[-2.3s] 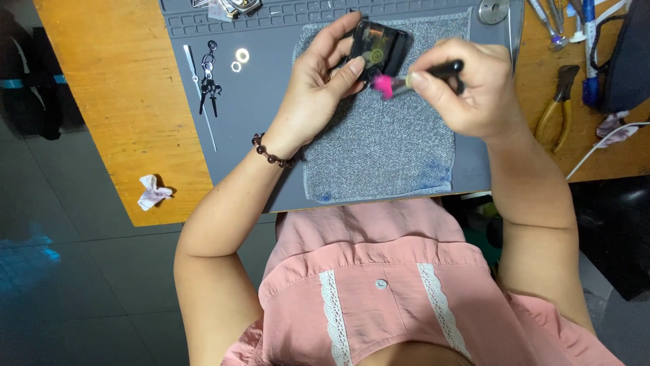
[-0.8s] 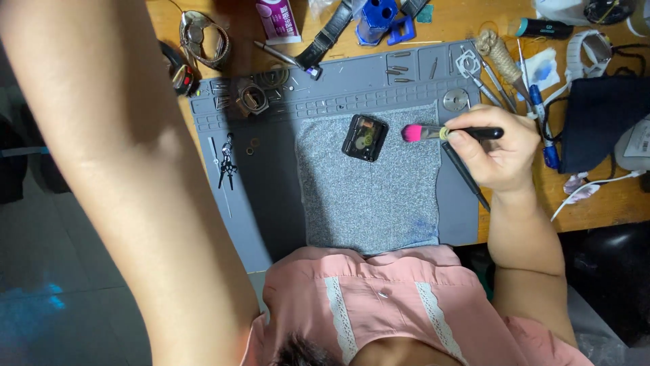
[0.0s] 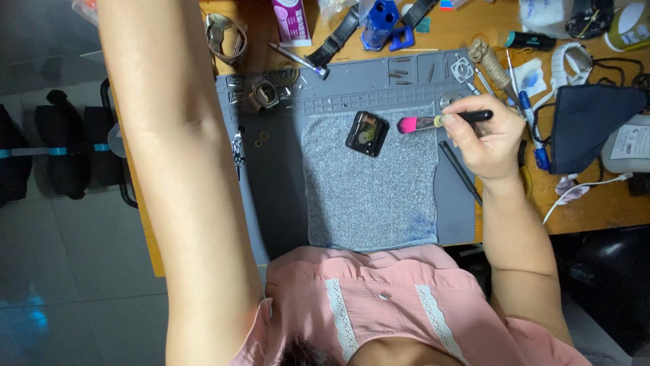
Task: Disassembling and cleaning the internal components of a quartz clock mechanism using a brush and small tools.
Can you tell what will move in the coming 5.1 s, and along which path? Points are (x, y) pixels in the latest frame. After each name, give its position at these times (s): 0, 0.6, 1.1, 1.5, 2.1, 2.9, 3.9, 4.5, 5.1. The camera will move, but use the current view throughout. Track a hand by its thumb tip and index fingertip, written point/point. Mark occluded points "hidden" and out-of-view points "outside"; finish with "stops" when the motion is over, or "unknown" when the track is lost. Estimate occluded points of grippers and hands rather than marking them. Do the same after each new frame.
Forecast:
black quartz clock movement: (367, 133) (367, 133) (368, 134) (370, 138) (380, 154) (372, 153) (371, 152) (373, 155) (373, 148)
pink-bristled brush with black handle: (444, 121) (441, 118) (425, 131) (425, 131) (424, 129) (412, 140) (398, 159) (405, 162) (453, 158)
left hand: (271, 112)/(259, 81) (353, 135)/(347, 63) (355, 172)/(360, 105) (359, 156)/(367, 116) (401, 171)/(358, 132) (371, 171)/(378, 132) (378, 172)/(372, 133) (379, 174)/(374, 138) (381, 172)/(371, 130)
right hand: (445, 112)/(446, 110) (445, 109)/(446, 107) (434, 126)/(431, 122) (434, 130)/(431, 122) (429, 134)/(432, 121) (414, 142)/(415, 139) (391, 159)/(399, 151) (398, 148)/(406, 151) (453, 140)/(446, 148)

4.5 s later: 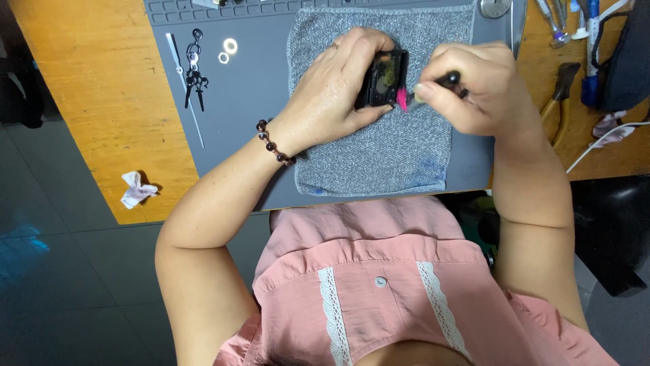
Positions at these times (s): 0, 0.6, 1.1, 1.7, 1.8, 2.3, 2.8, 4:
black quartz clock movement: (384, 78) (387, 68) (383, 61) (384, 63) (384, 66) (382, 49) (381, 41) (373, 76)
pink-bristled brush with black handle: (427, 89) (497, 85) (440, 77) (498, 126) (515, 111) (478, 118) (420, 108) (420, 108)
left hand: (389, 105)/(389, 52) (395, 104)/(388, 38) (388, 96)/(382, 37) (390, 103)/(379, 31) (386, 109)/(377, 32) (390, 88)/(373, 19) (393, 84)/(373, 10) (384, 106)/(365, 40)
right hand: (421, 69)/(432, 73) (510, 57)/(491, 71) (452, 83)/(450, 70) (516, 111)/(490, 111) (553, 88)/(515, 93) (489, 94)/(470, 97) (430, 51)/(433, 41) (632, 36)/(625, 60)

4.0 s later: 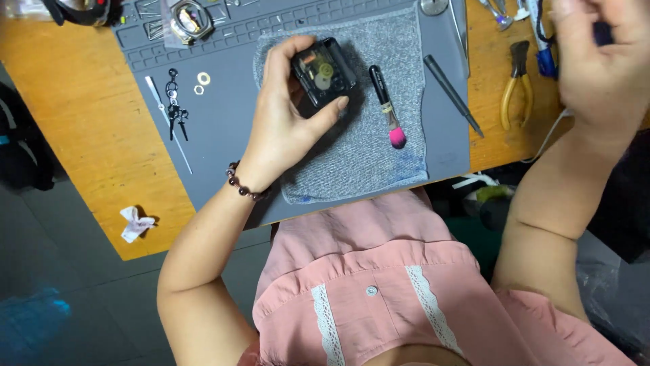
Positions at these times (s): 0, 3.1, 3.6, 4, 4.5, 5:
black quartz clock movement: (324, 73) (341, 88) (344, 85) (345, 83) (350, 84) (344, 85)
dark gray precision screwdriver handle: (453, 96) (453, 96) (453, 96) (469, 80) (488, 79) (389, 134)
left hand: (343, 100)/(312, 43) (357, 112)/(337, 90) (360, 111)/(338, 87) (359, 113)/(337, 91) (361, 114)/(337, 83) (374, 158)/(392, 161)
right hand: outside/(557, 20) outside/(535, 1) (473, 77)/(498, 81) (496, 107)/(503, 106) (514, 116)/(514, 122) (410, 133)/(402, 123)

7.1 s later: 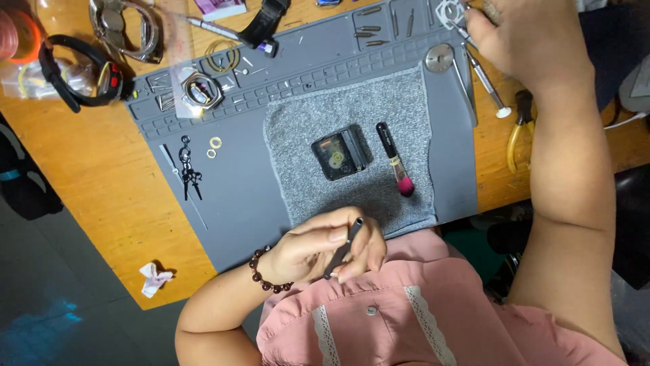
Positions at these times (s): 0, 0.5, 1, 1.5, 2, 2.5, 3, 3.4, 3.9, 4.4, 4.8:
dark gray precision screwdriver handle: (343, 247) (351, 228) (346, 224) (341, 224) (337, 225) (336, 225) (333, 228) (336, 230) (308, 217) (300, 210) (326, 194)
small metal screwdriver bit: hidden hidden hidden hidden (387, 14) hidden hidden hidden (373, 111) (337, 161) (355, 150)
left hand: (346, 232)/(350, 254) (353, 213)/(362, 233) (349, 210)/(358, 227) (348, 213)/(356, 231) (345, 214)/(352, 233) (342, 213)/(352, 230) (345, 215)/(352, 233) (346, 215)/(355, 232) (331, 192)/(345, 198) (323, 180)/(332, 190) (330, 187)/(362, 179)

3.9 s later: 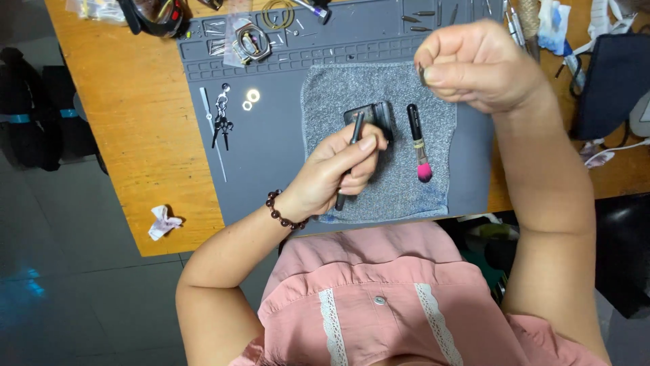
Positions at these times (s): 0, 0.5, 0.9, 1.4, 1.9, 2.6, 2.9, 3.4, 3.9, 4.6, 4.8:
dark gray precision screwdriver handle: (349, 158) (341, 151) (369, 136) (376, 144) (359, 149) (453, 163) (441, 160) (438, 158) (434, 150) (423, 139) (424, 136)
small metal screwdriver bit: (421, 74) (377, 121) (396, 112) (387, 127) (335, 97) (402, 142) (396, 139) (393, 138) (388, 135) (377, 129) (378, 127)
left hand: (372, 141)/(383, 150) (366, 129)/(370, 144) (374, 135)/(400, 137) (378, 144)/(393, 159) (354, 135)/(368, 136) (377, 153)/(376, 100) (380, 150)/(372, 110) (377, 146)/(371, 110) (366, 156)/(367, 96) (366, 150)/(369, 101) (364, 151)/(369, 103)
right hand: (427, 76)/(418, 74) (379, 121)/(373, 116) (402, 101)/(400, 97) (392, 123)/(387, 115) (400, 130)/(393, 106) (444, 164)/(440, 150) (441, 163)/(432, 146) (437, 161)/(427, 144) (433, 151)/(423, 140) (423, 146)/(408, 133) (426, 142)/(412, 130)

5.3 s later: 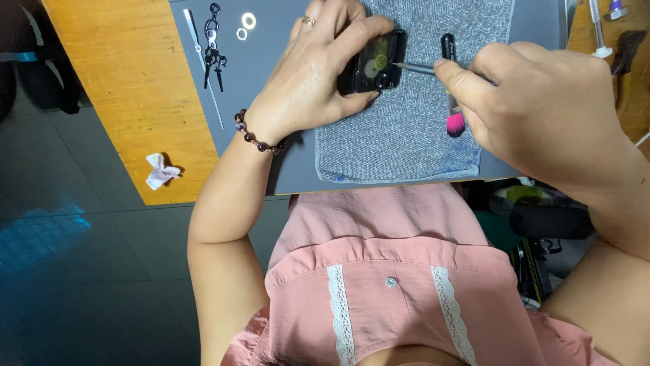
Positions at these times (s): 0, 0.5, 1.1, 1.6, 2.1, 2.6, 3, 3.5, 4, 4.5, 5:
dark gray precision screwdriver handle: (457, 75) (455, 74) (454, 77) (451, 75) (464, 77) (463, 79) (461, 72) (459, 70) (457, 68) (456, 66) (456, 62)
left hand: (374, 92)/(390, 27) (371, 94)/(385, 23) (368, 95)/(382, 28) (365, 95)/(378, 26) (347, 96)/(372, 38) (356, 98)/(384, 36) (394, 103)/(391, 26) stops
right hand: (462, 87)/(443, 66) (452, 81)/(438, 66) (457, 90)/(435, 69) (446, 79)/(434, 69) (462, 80)/(455, 66) (466, 85)/(446, 67) (462, 93)/(443, 60) (460, 81)/(441, 58) (468, 82)/(438, 58) (445, 68)/(434, 54) (459, 70)/(440, 55)

